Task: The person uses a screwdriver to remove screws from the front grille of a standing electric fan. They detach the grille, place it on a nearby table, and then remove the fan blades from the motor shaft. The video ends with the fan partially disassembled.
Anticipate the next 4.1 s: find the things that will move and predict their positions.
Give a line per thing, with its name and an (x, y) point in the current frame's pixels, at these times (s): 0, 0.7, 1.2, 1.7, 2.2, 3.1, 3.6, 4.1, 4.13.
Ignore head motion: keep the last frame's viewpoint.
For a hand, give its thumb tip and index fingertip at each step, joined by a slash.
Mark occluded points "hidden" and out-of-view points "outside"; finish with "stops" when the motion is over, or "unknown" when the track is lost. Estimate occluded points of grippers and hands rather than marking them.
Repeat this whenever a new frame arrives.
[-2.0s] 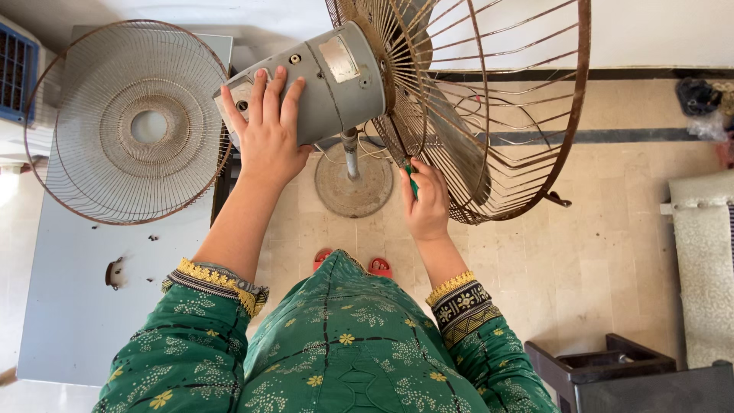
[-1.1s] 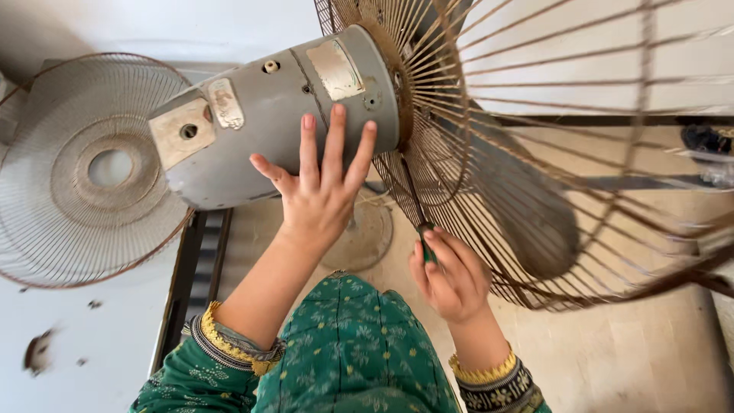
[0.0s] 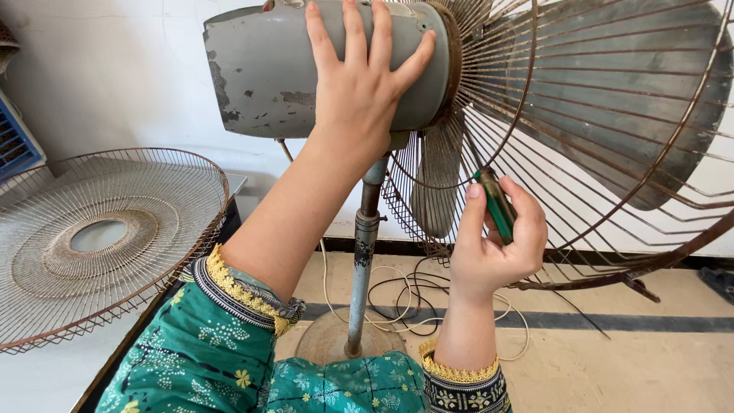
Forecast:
right hand: (480, 191)/(504, 185) (488, 186)/(511, 176) (483, 185)/(511, 176) (486, 193)/(504, 186) (492, 194)/(508, 189) (501, 183)/(520, 177) (490, 190)/(532, 168) (486, 188)/(515, 175) (482, 185)/(515, 173)

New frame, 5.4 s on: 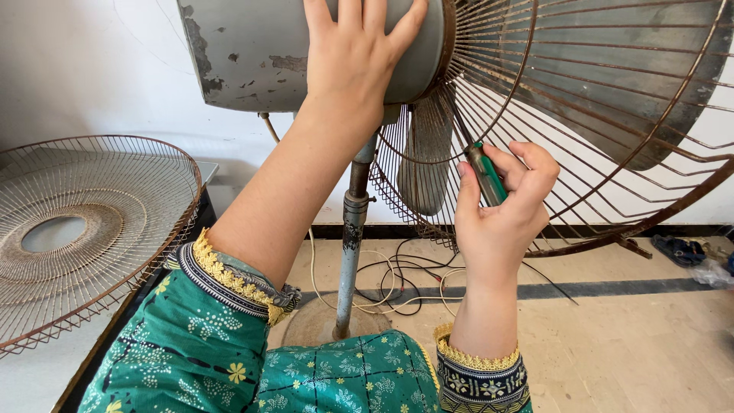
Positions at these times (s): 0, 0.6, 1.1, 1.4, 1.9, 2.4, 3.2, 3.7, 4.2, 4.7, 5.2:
green-handled screwdriver: (474, 149) (471, 151) (474, 149) (468, 149) (474, 146) (464, 150) (468, 156) (470, 152) (470, 146) (469, 144) (445, 148)
right hand: (467, 164)/(513, 152) (470, 167)/(520, 144) (479, 159)/(511, 155) (462, 166)/(504, 161) (481, 152)/(518, 152) (456, 160)/(478, 162) (465, 173)/(510, 176) (470, 170)/(508, 154) (471, 164)/(513, 159) (470, 162)/(511, 162) (449, 175)/(474, 163)

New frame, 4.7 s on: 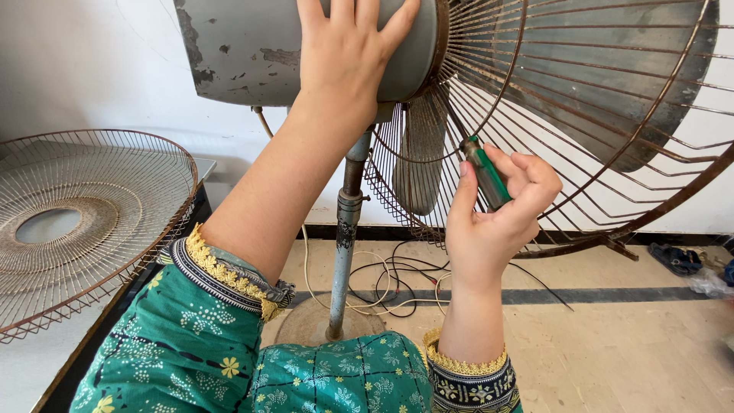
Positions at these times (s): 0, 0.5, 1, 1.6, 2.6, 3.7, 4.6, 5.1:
green-handled screwdriver: (471, 146) (447, 149) (463, 155) (467, 152) (474, 150) (473, 148) (468, 147) (475, 154)
left hand: (354, 73)/outside (357, 70)/outside (356, 70)/outside (358, 69)/outside (358, 73)/outside (424, 77)/(466, 41) (421, 69)/(453, 20) (410, 85)/(441, 44)
right hand: (472, 164)/(512, 165) (450, 176)/(475, 165) (460, 177)/(504, 178) (463, 175)/(506, 169) (475, 170)/(519, 166) (471, 169)/(505, 159) (472, 175)/(511, 157) (475, 178)/(521, 175)

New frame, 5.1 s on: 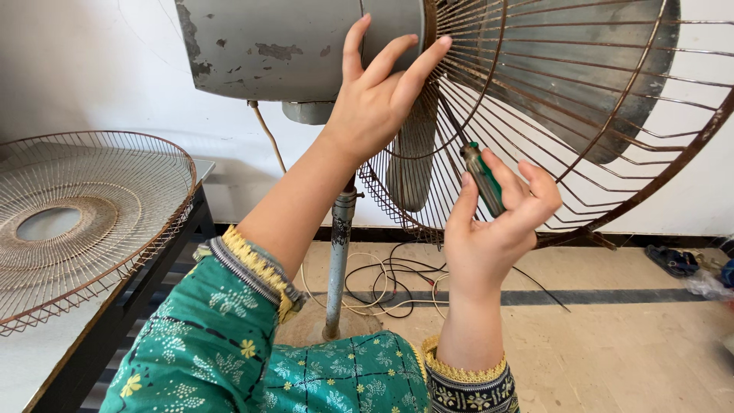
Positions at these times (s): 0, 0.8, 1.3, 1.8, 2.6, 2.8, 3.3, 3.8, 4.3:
green-handled screwdriver: (470, 151) (308, 186) (141, 309) (49, 360) (52, 371) (37, 394) (391, 272) (418, 214) (494, 165)
grey pedestal fan with rusty rear grille: (422, 33) (422, 33) (422, 33) (422, 33) (422, 33) (422, 33) (403, 38) (379, 28) (337, 53)
small dark screw: hidden (249, 213) outside outside outside outside hidden hidden hidden
left hand: (407, 81)/(437, 40) (254, 218)/(191, 189) outside outside outside (77, 190)/outside (237, 102)/(128, 12) (221, 92)/(66, 6) (378, 155)/(304, 109)
right hand: (471, 175)/(516, 173) (321, 209)/(357, 205) (156, 323)/(164, 303) (84, 377)/(55, 370) (79, 376)/(62, 361) (123, 385)/(94, 357) (393, 300)/(401, 308) (422, 239)/(421, 244) (494, 198)/(527, 204)

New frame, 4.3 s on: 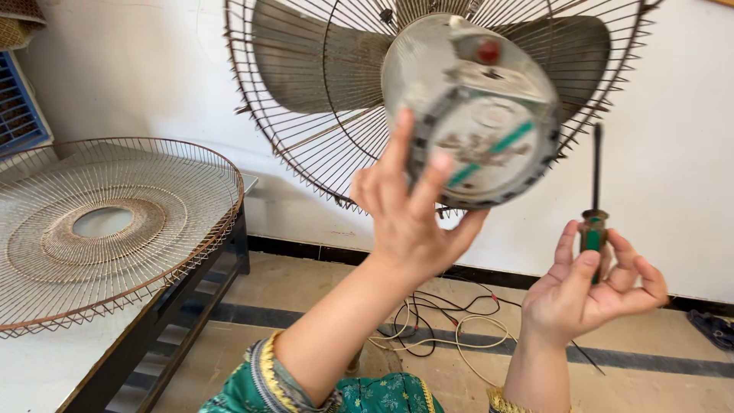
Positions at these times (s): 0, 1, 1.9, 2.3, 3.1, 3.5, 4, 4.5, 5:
green-handled screwdriver: (594, 216) (656, 50) outside outside outside outside outside outside outside
grey pedestal fan with rusty rear grille: (445, 80) (420, 41) (434, 46) (450, 54) stops
left hand: (484, 196)/(443, 152) (311, 120)/(340, 52) (334, 95)/(357, 42) (325, 96)/(363, 35) (359, 77)/(361, 44) (361, 82)/(362, 49) (362, 76)/(365, 46) (358, 92)/(365, 49) (361, 89)/(363, 47)
right hand: (591, 252)/(630, 265) (630, 98)/(667, 94) outside outside outside outside outside outside outside

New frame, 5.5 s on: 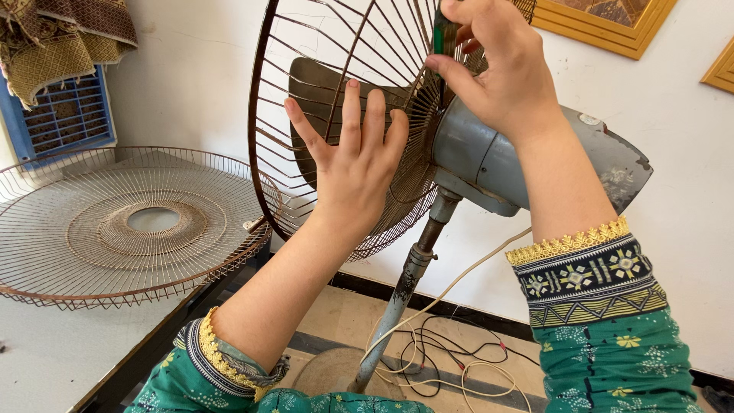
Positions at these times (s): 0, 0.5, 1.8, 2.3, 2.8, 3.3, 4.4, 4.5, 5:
right hand: (430, 61)/(454, 17) (448, 52)/(442, 6) (442, 50)/(452, 22) (430, 47)/(436, 18) (426, 48)/(430, 23) (420, 56)/(434, 19) (425, 67)/(435, 31) (428, 67)/(435, 31) (429, 62)/(429, 34)

